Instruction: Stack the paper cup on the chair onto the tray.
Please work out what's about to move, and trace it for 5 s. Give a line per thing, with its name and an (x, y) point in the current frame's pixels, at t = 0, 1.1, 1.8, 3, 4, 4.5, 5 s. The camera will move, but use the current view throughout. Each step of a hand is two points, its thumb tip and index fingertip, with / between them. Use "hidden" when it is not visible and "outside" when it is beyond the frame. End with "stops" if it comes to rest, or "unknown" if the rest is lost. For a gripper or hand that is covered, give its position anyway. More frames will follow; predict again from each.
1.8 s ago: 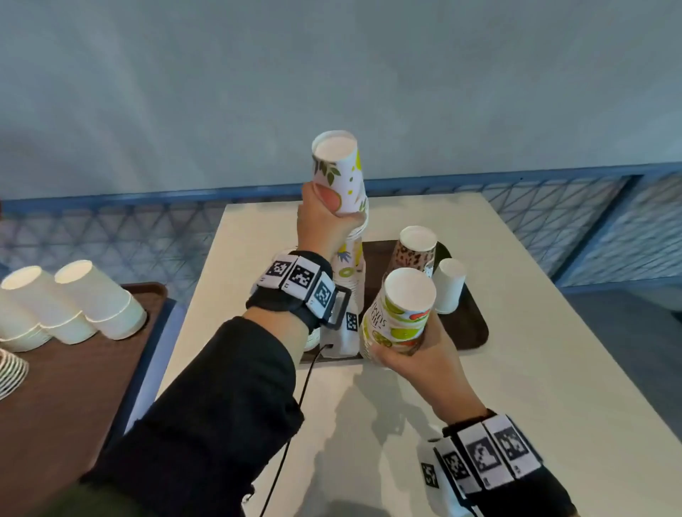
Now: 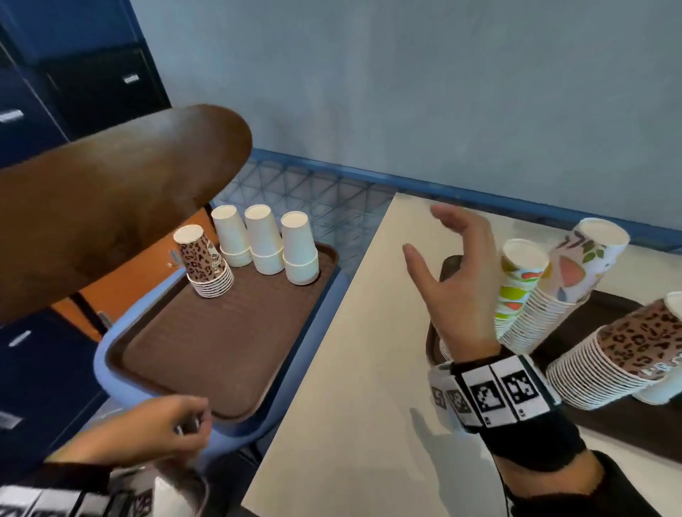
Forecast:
leopard-print paper cup stack: (204, 261) (227, 274) (267, 275) outside (672, 327) stops
white paper cup stack: (299, 247) (301, 250) (325, 269) outside hidden hidden outside

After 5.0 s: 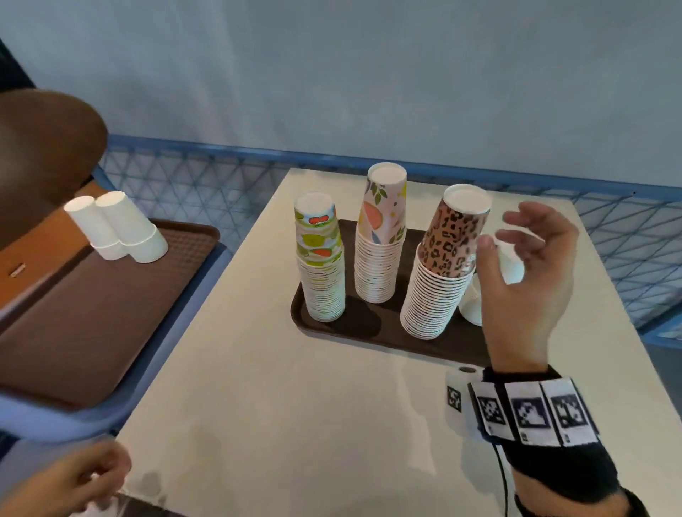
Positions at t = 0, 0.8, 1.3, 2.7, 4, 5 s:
white paper cup stack: (132, 226) (132, 226) (144, 230) (291, 299) (664, 384) hidden
white paper cup stack: (96, 227) (96, 227) (117, 236) (243, 305) (557, 208) (485, 258)

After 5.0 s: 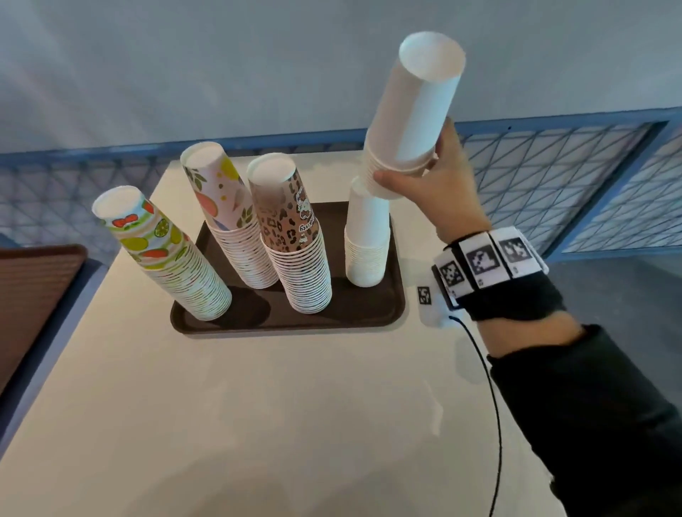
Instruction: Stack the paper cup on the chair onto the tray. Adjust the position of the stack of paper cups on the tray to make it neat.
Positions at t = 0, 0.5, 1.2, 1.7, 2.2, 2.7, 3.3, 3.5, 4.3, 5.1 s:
pink fruit-print paper cup stack: (229, 215) (229, 215) (229, 215) (252, 213) (259, 202) (257, 176) (264, 170) (255, 168) (242, 165) (242, 165)
green citrus-print paper cup stack: (163, 254) (163, 254) (163, 254) (171, 251) (179, 214) (192, 182) (201, 172) (195, 171) stops
leopard-print paper cup stack: (290, 232) (290, 232) (290, 232) (290, 232) (290, 232) (290, 232) (290, 232) (290, 232) (290, 232) (308, 190)
white paper cup stack: hidden hidden (346, 186) (346, 186) (346, 186) (346, 186) (346, 186) (346, 186) (346, 186) (371, 188)

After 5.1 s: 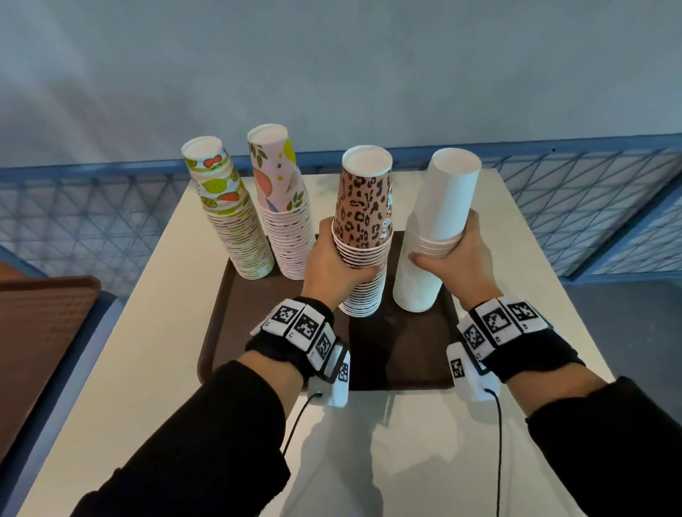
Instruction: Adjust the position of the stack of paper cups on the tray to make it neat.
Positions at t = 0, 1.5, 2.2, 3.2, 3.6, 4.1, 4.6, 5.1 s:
pink fruit-print paper cup stack: (282, 201) (282, 201) (293, 194) (303, 192) stops
leopard-print paper cup stack: (363, 231) (359, 185) (356, 185) (360, 184) (365, 184) stops
white paper cup stack: (436, 229) (431, 181) stops
left hand: (380, 269)/(346, 224) (320, 212)/(263, 182) (319, 202)/(275, 183) (334, 223)/(289, 188) (330, 234)/(296, 197) (327, 244)/(294, 215) (326, 248)/(292, 217) (261, 256)/(216, 237)
right hand: (411, 255)/(454, 209) (351, 201)/(396, 154) (341, 216)/(380, 171) (332, 234)/(378, 190) (343, 245)/(378, 206) (345, 253)/(381, 222) (344, 252)/(381, 221) (407, 252)/(451, 233)

